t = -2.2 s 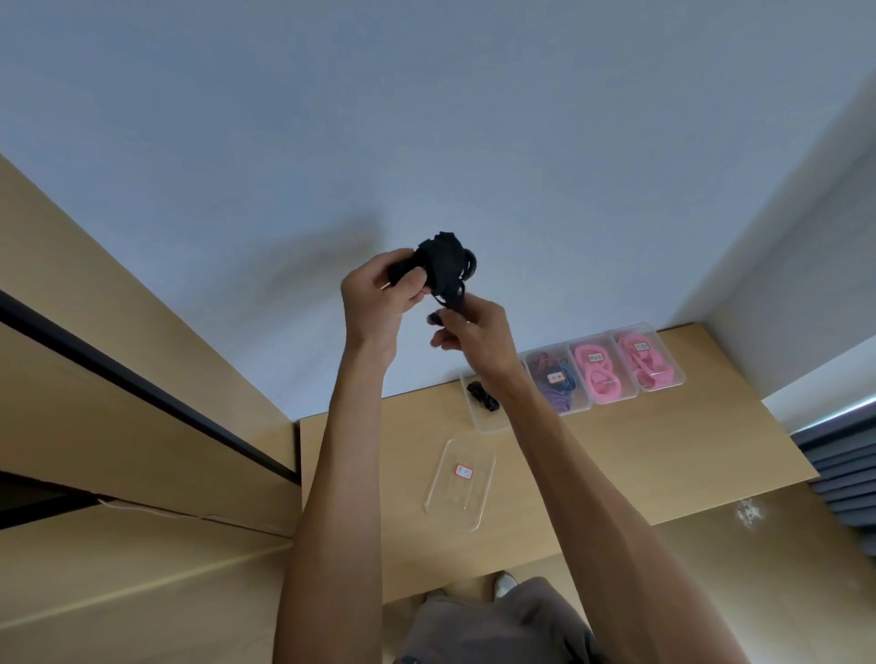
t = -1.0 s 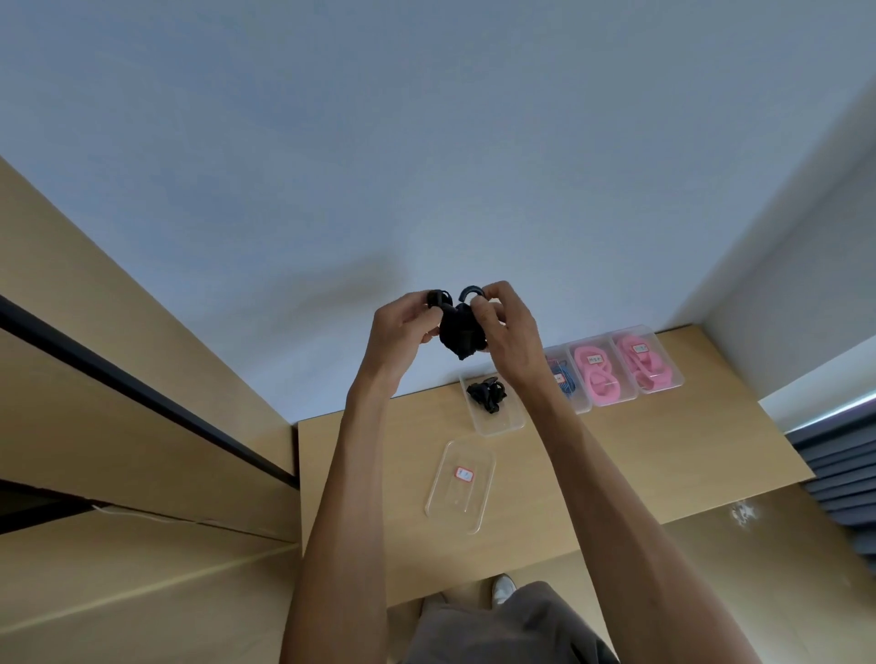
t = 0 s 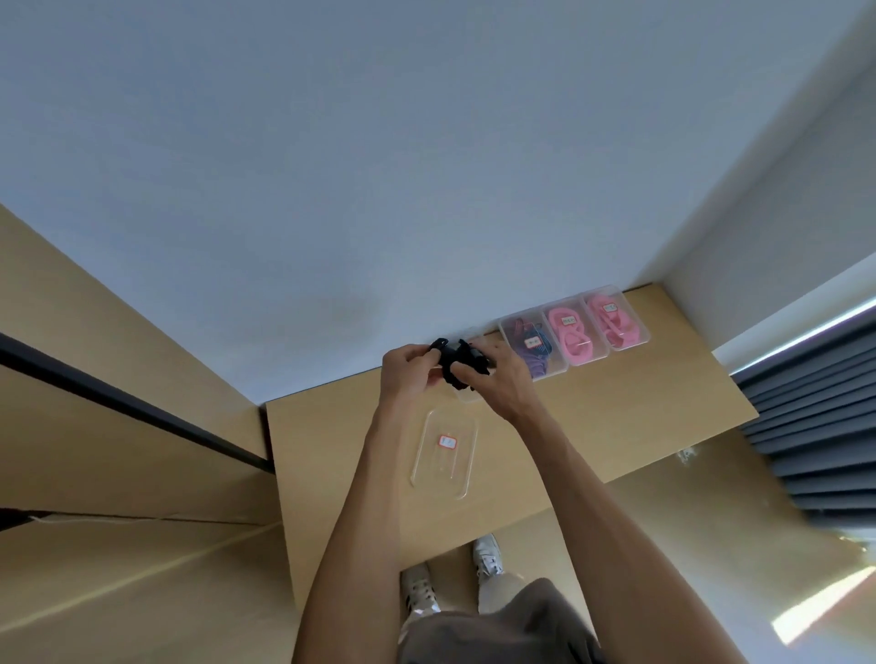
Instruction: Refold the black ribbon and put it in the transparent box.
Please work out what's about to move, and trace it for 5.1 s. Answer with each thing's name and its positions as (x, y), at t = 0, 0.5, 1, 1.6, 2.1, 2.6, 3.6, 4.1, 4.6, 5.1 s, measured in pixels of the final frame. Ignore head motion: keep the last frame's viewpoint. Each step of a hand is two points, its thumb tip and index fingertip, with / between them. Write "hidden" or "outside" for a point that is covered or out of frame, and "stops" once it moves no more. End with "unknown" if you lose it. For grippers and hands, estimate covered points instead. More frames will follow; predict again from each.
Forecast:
black ribbon bundle: (463, 363) (486, 369) (475, 373) (470, 372) (469, 372) (473, 378) stops
transparent lid with label: (445, 453) (445, 453) (445, 453) (445, 453) (445, 453) (450, 453) (472, 361) stops
left hand: (434, 357)/(442, 354) (466, 374)/(466, 364) (464, 376)/(467, 372) (457, 371)/(454, 372) (457, 375)/(460, 373) (421, 442)/(423, 439) (440, 358)/(449, 360) (440, 359)/(451, 361) (445, 358)/(452, 368) (452, 397)/(458, 406)
right hand: (457, 368)/(467, 370) (499, 353)/(499, 371) (489, 365)/(489, 363) (478, 368)/(488, 357) (483, 384)/(477, 376) (472, 434)/(471, 443) (504, 354)/(496, 347) (498, 352)/(492, 347) (497, 352)/(494, 346) (506, 371)/(499, 369)

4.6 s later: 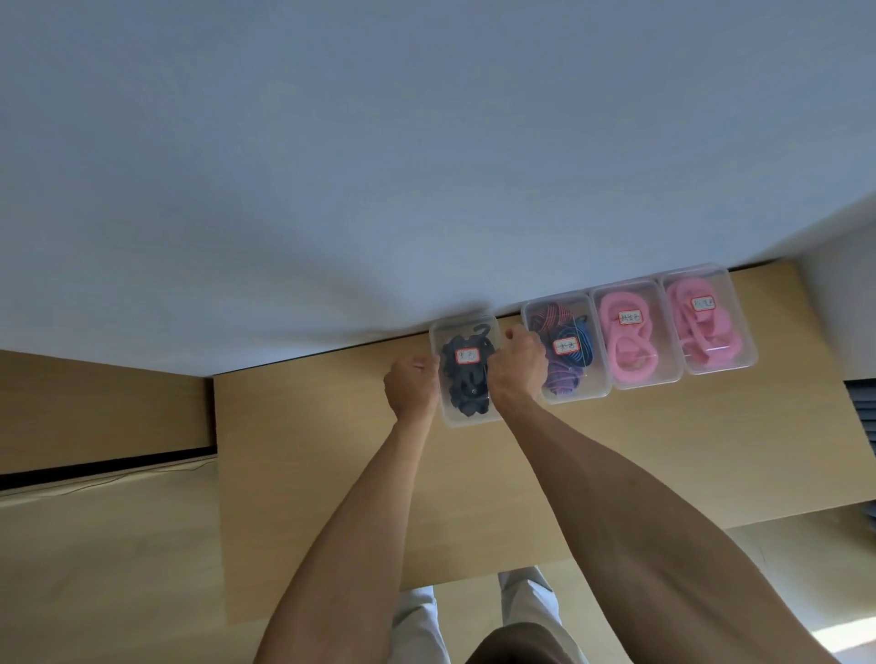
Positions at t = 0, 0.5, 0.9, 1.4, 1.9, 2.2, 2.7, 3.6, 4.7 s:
black ribbon bundle: (468, 385) (468, 385) (466, 395) (466, 394) (465, 400) (465, 400) (465, 400) (468, 404) (481, 365)
transparent lid with label: (468, 367) (471, 365) (461, 378) (465, 378) (464, 380) (464, 382) (466, 386) (470, 387) (481, 358)
left hand: (432, 356)/(437, 372) (433, 411)/(438, 425) (433, 412)/(440, 419) (417, 361)/(427, 354) (422, 340)/(427, 349) (417, 346)/(424, 364) (439, 444)/(441, 440) (425, 401)/(435, 408) (507, 394)/(490, 351)
right hand: (508, 355)/(506, 344) (515, 384)/(507, 379) (514, 391)/(505, 387) (498, 347)/(483, 336) (501, 337)/(493, 330) (498, 347)/(490, 351) (514, 420)/(508, 406) (512, 398)/(507, 383) (551, 381)/(540, 346)

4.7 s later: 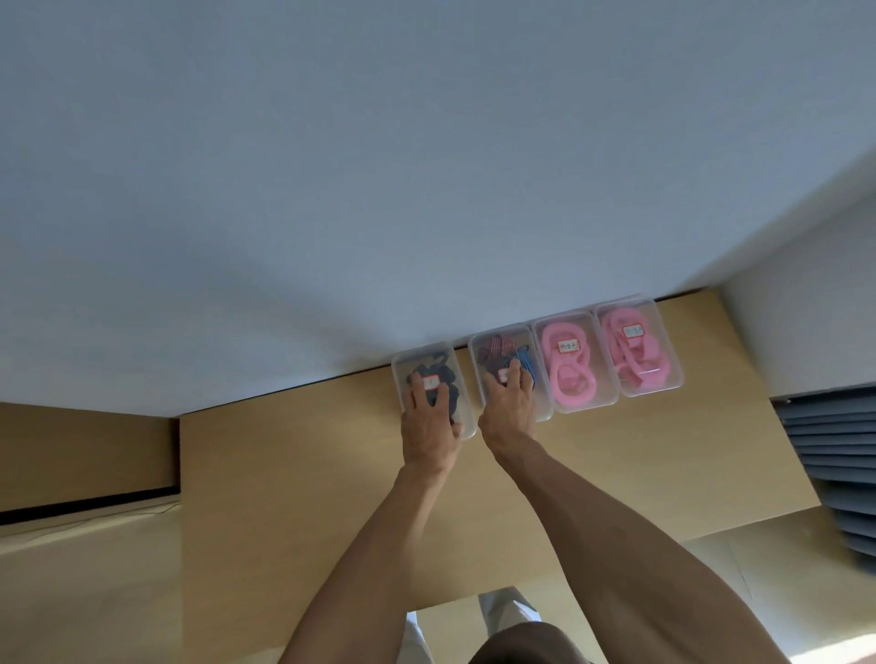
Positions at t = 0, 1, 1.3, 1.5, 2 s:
left hand: (457, 422)/(441, 382) (580, 373)/(554, 335) (567, 379)/(548, 344) (570, 375)/(542, 341) (542, 378)/(483, 364)
right hand: (497, 408)/(487, 376) (615, 380)/(620, 341) (614, 389)/(610, 350) (620, 386)/(614, 349) (587, 377)/(608, 337)

